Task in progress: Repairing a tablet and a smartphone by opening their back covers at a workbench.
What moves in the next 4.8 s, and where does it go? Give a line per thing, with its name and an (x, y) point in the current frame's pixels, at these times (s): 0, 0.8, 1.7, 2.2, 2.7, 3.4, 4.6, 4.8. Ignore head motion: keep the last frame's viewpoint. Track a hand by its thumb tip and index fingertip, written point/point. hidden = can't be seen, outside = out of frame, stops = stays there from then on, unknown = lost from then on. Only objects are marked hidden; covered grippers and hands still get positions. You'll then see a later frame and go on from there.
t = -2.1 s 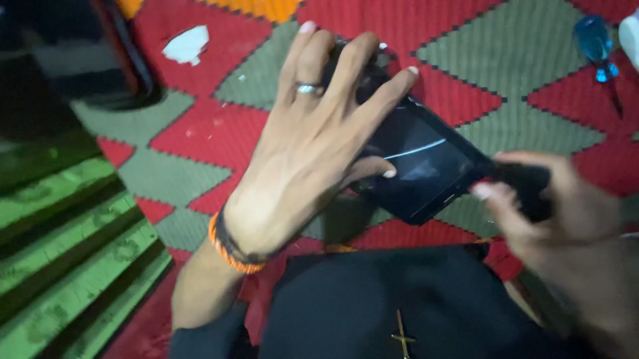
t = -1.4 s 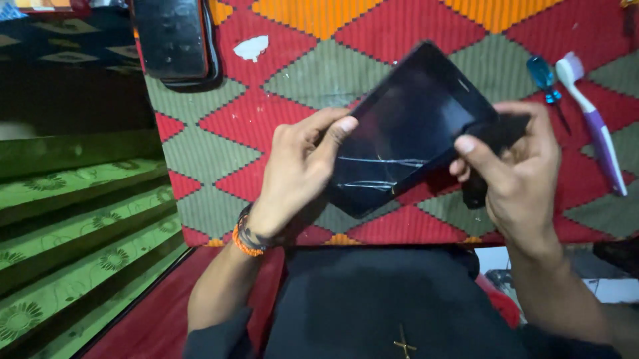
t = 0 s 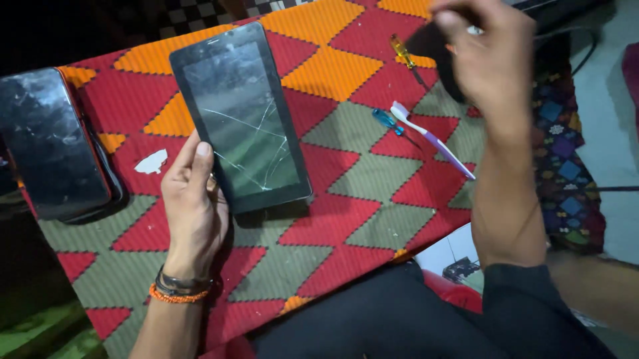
black tablet with cracked screen: (242, 120) (249, 119) (246, 133) (249, 127) (248, 110) (285, 132) (253, 117) (250, 123)
black plastic scraper: (437, 55) (306, 61) stops
smartphone with red-orange edge: (50, 143) (50, 143) (13, 136) (22, 144) (22, 162) (24, 185) stops
left hand: (202, 151)/(207, 126) (216, 164)/(205, 133) (72, 169)/outside (83, 178)/outside (77, 195)/outside (144, 179)/(85, 145) (295, 137)/(252, 76) (110, 190)/(87, 147)
right hand: (444, 16)/(439, 1) (273, 127)/(256, 108) (273, 137)/(258, 131) (279, 128)/(263, 117) (279, 108)/(261, 92) (289, 137)/(220, 158) (308, 160)/(298, 154) (293, 143)/(260, 133)

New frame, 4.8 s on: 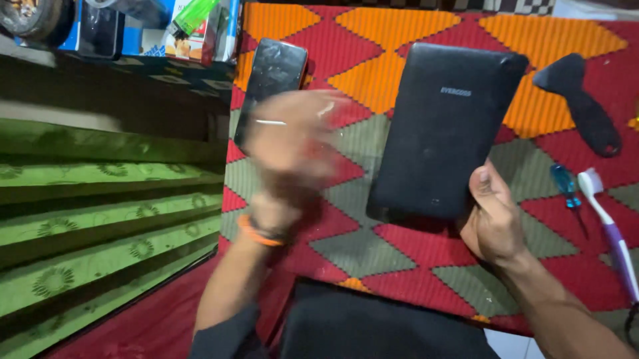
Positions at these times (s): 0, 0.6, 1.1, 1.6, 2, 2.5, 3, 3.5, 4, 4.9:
black tablet with cracked screen: (446, 132) (454, 135) (451, 139) (456, 132) (458, 130) (454, 130) (455, 141) (448, 142) (452, 149) (456, 153)
dark smartphone with photo wallpaper: (100, 32) (116, 42) (123, 46) (94, 25) (89, 33) (104, 30) (106, 35) (123, 38) (123, 38) hidden
left hand: (335, 140)/(339, 100) (118, 7)/(86, 11) (117, 44)/(93, 30) (111, 35)/outside (116, 47)/(60, 23) (127, 42)/(89, 26) (125, 25)/(84, 27) (387, 145)/(393, 102) (398, 144)/(424, 151) (400, 153)/(425, 145)
right hand: (478, 172)/(447, 144) (483, 178)/(455, 145) (485, 180)/(456, 153) (483, 173)/(454, 148) (483, 172)/(455, 147) (479, 172)/(454, 148) (487, 180)/(458, 148) (484, 177)/(456, 148) (491, 179)/(469, 150) (501, 183)/(468, 150)

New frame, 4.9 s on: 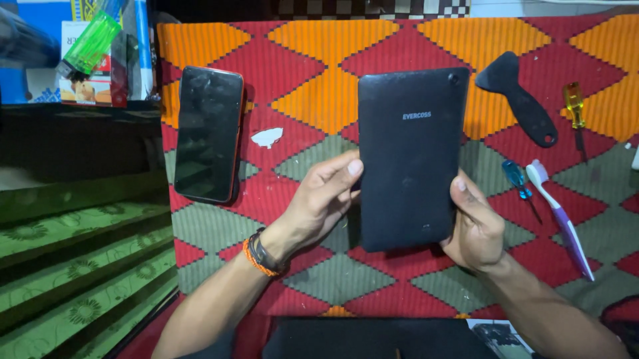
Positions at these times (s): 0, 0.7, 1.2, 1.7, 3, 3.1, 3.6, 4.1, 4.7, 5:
black tablet with cracked screen: (410, 158) (413, 138) (411, 150) (408, 182) (421, 150) (422, 155) (420, 158) (429, 155) (423, 154) (416, 156)
left hand: (357, 167)/(379, 152) (365, 167)/(379, 140) (381, 191)/(358, 124) (417, 271)/(393, 141) (379, 197)/(389, 162) (376, 187)/(390, 156) (371, 178)/(388, 161) (383, 189)/(382, 157) (373, 184)/(375, 167) (363, 176)/(368, 175)
right hand: (457, 182)/(421, 151) (467, 160)/(430, 153) (457, 208)/(423, 178) (421, 262)/(418, 195) (465, 183)/(459, 154) (459, 188)/(456, 160) (466, 179)/(446, 167) (470, 171)/(450, 167) (462, 171)/(442, 166) (458, 177)/(444, 190)

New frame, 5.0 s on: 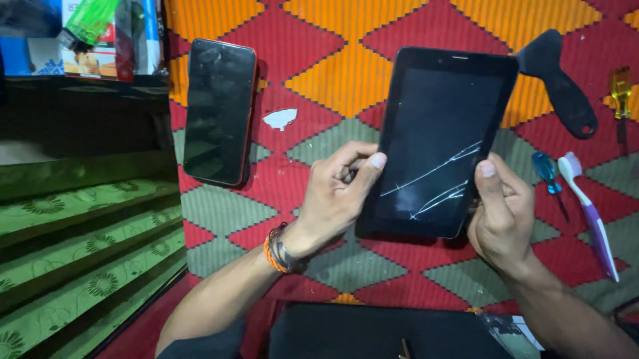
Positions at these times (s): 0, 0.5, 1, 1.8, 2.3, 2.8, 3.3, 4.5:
black tablet with cracked screen: (439, 143) (438, 147) (442, 147) (437, 156) (439, 154) (438, 152) (434, 154) (444, 157)
left hand: (380, 162)/(385, 162) (379, 164)/(382, 170) (381, 172)/(391, 159) (383, 167)/(394, 165) (388, 171)/(401, 160) (387, 177)/(402, 158) (386, 176)/(400, 164) (390, 177)/(405, 167)
right hand: (483, 167)/(467, 180) (487, 166)/(459, 158) (492, 165)/(478, 190) (494, 173)/(473, 158) (501, 171)/(473, 160) (495, 173)/(470, 160) (491, 174)/(467, 162) (507, 159)/(480, 123)

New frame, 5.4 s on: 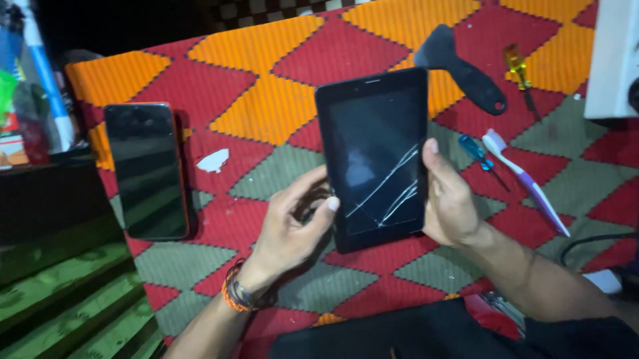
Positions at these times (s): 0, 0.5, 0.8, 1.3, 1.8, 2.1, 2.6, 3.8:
black tablet with cracked screen: (375, 160) (373, 162) (372, 159) (385, 152) (384, 191) (378, 196) (376, 208) (367, 222)
left hand: (336, 201)/(339, 167) (320, 181)/(329, 183) (318, 186)/(328, 169) (326, 190)/(334, 166) (388, 290)/(339, 154) (398, 304)/(344, 160) (385, 292)/(353, 169) (377, 294)/(355, 171)
right hand: (430, 142)/(387, 129) (423, 142)/(378, 132) (426, 150)/(379, 131) (437, 149)/(389, 141) (408, 255)/(411, 166) (395, 267)/(402, 172) (401, 164)/(382, 123) (387, 153)/(376, 133)

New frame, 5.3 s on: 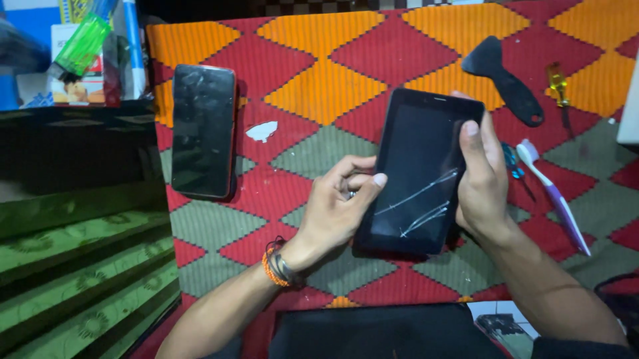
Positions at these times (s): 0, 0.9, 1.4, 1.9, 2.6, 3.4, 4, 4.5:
black tablet with cracked screen: (419, 172) (440, 191) (458, 199) (436, 167) (419, 159) (433, 172) (412, 199) (426, 145)
left hand: (380, 181)/(380, 159) (434, 269)/(438, 183) (437, 264)/(468, 233) (413, 250)/(436, 207) (401, 241)/(427, 196) (441, 283)/(495, 307) (441, 269)/(448, 195) (388, 240)/(340, 153)
right hand: (470, 125)/(461, 97) (466, 151)/(439, 123) (463, 155)/(413, 125) (490, 143)/(434, 127) (455, 158)/(427, 132) (470, 148)/(426, 164) (418, 166)/(384, 161) (468, 146)/(431, 120)

